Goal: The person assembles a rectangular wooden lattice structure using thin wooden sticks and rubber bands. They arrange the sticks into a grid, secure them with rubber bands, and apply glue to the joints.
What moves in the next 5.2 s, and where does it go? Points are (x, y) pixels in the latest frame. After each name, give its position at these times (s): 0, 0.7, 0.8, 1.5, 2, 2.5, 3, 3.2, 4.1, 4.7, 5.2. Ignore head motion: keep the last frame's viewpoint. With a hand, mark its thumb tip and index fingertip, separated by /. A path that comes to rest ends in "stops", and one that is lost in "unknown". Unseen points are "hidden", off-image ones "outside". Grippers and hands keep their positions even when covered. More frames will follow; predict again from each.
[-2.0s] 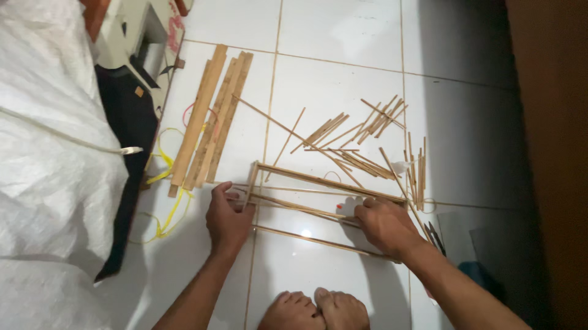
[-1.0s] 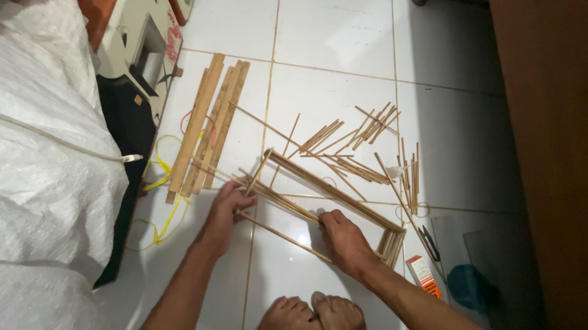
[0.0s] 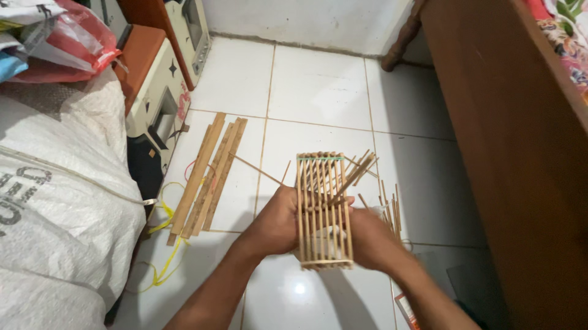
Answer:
wooden stick lattice frame: (323, 211) (328, 214) (329, 214) (333, 208) (341, 201) (342, 200) (332, 196) (327, 192) (328, 201) stops
bunch of long thin wooden sticks: (340, 191) (333, 207) (337, 209) (348, 193) (385, 177) hidden hidden hidden hidden hidden hidden
left hand: (337, 213)/(346, 214) (344, 217)/(352, 214) (344, 222)/(352, 215) (337, 231)/(321, 169) (362, 221)/(358, 180) (359, 223)/(356, 180) (345, 224)/(338, 166) (333, 219)/(326, 160) (334, 223)/(343, 183) (330, 218)/(324, 160) (332, 219)/(333, 174)
right hand: (332, 238)/(332, 240) (356, 221)/(349, 179) (350, 219)/(343, 198) (351, 202)/(351, 187) (399, 185)/(402, 153) unknown

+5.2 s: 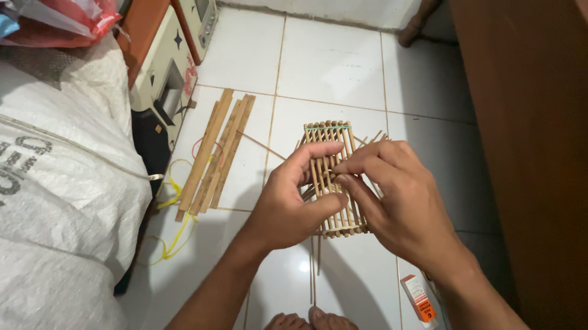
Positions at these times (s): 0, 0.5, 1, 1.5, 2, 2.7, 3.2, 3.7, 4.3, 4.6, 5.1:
wooden stick lattice frame: (333, 182) (330, 183) (324, 186) (326, 174) (334, 182) (324, 177) (311, 171) (319, 172) (329, 165) (328, 161) (321, 161)
left hand: (339, 198)/(341, 150) (313, 201)/(338, 146) (302, 206)/(291, 142) (320, 181)/(326, 173) (325, 190)/(335, 183) (323, 188)/(333, 180) (284, 187)/(278, 159) (315, 219)/(324, 230) (331, 204)/(332, 218) (332, 201)/(331, 215) (328, 226)/(309, 230)
right hand: (342, 181)/(341, 169) (364, 165)/(359, 150) (351, 177)/(335, 183) (361, 168)/(340, 171) (350, 186)/(338, 190) (370, 177)/(361, 157) (337, 229)/(340, 208) (350, 224)/(346, 221) (351, 205)/(345, 214) (351, 205)/(343, 210) (349, 197)/(344, 204)

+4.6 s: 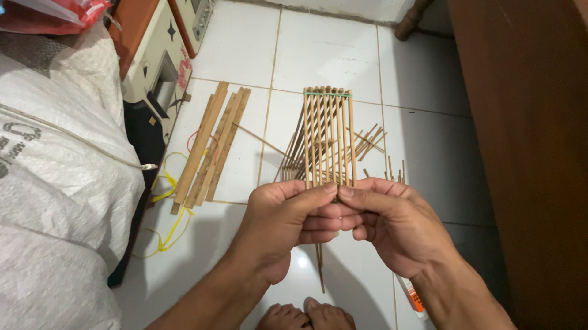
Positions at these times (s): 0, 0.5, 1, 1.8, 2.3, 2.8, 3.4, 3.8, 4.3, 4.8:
wooden stick lattice frame: (324, 147) (318, 148) (314, 143) (313, 136) (284, 149) (291, 213) (302, 218) (323, 185) (330, 150) (318, 160)
left hand: (328, 185)/(328, 199) (325, 211)/(307, 216) (314, 199)/(308, 199) (322, 194)/(319, 186) (253, 113)/(254, 116) (224, 189)/(230, 187) (336, 239)/(337, 171) (343, 204)/(351, 171) (327, 189)/(322, 161) (338, 177)/(316, 152)
right hand: (347, 190)/(340, 195) (345, 183)/(341, 190) (323, 213)/(318, 197) (319, 199)/(324, 191) (354, 246)/(386, 186) (351, 252)/(371, 195) (353, 244)/(363, 191) (364, 195)/(371, 172) (364, 193)/(357, 191) (361, 204)/(353, 202)

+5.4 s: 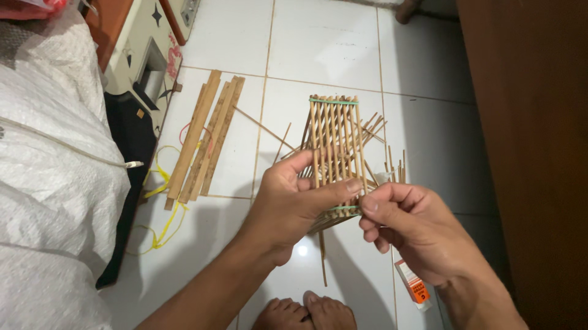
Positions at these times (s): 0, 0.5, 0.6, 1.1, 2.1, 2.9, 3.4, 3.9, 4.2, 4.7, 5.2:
wooden stick lattice frame: (333, 160) (341, 164) (344, 164) (345, 163) (337, 157) (337, 156) (334, 160) (335, 160) (338, 162) (345, 159) (347, 162)
left hand: (353, 184)/(348, 161) (363, 184)/(341, 170) (365, 184)/(346, 173) (363, 183)/(349, 174) (357, 175)/(343, 177) (341, 174)/(329, 164) (348, 225)/(349, 201) (352, 226)/(354, 207) (358, 230)/(359, 205) (363, 225)/(364, 207) (359, 228)/(343, 197)
right hand: (369, 199)/(368, 210) (374, 201)/(382, 218) (374, 205)/(380, 220) (373, 201)/(377, 215) (356, 204)/(354, 205) (356, 221)/(376, 186) (366, 221)/(368, 199) (368, 223)/(369, 204) (377, 223)/(385, 203) (384, 219)/(388, 208) (382, 226)/(388, 204)

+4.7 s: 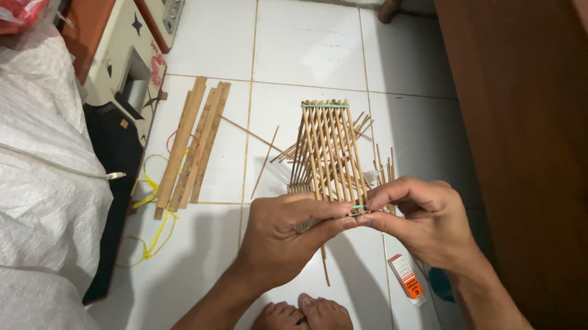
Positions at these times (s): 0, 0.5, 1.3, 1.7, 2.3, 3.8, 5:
wooden stick lattice frame: (327, 161) (329, 164) (333, 162) (328, 170) (327, 166) (318, 170) (327, 173)
left hand: (346, 225)/(346, 208) (342, 228)/(325, 199) (348, 224)/(346, 218) (347, 240)/(356, 215) (353, 153)/(375, 181) (361, 178)/(370, 194) (359, 185)/(363, 191)
right hand: (368, 219)/(372, 207) (366, 226)/(372, 203) (350, 229)/(344, 195) (354, 237)/(359, 219) (361, 238)/(356, 218) (358, 237)/(356, 226) (380, 233)/(378, 212)

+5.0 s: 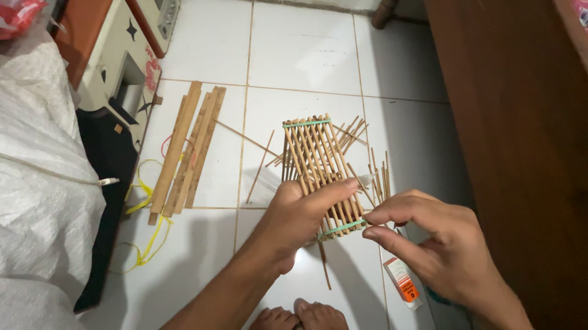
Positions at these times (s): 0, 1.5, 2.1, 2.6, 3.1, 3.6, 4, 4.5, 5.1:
wooden stick lattice frame: (319, 176) (307, 174) (306, 172) (307, 168) (305, 173) (304, 173) (292, 168) (291, 170) (282, 171)
left hand: (350, 188)/(355, 193) (343, 188)/(345, 191) (347, 187)/(354, 185) (347, 182)/(346, 189) (339, 176)/(336, 204) (329, 240)/(325, 203) (307, 231)/(309, 206) (307, 238)/(305, 217) (306, 238)/(306, 225)
right hand: (372, 236)/(370, 214) (352, 231)/(350, 221) (361, 239)/(350, 219) (357, 225)/(353, 215) (349, 230)/(352, 206) (340, 231)/(340, 208) (319, 221)/(323, 206) (324, 236)/(326, 212) (324, 238)/(324, 216)

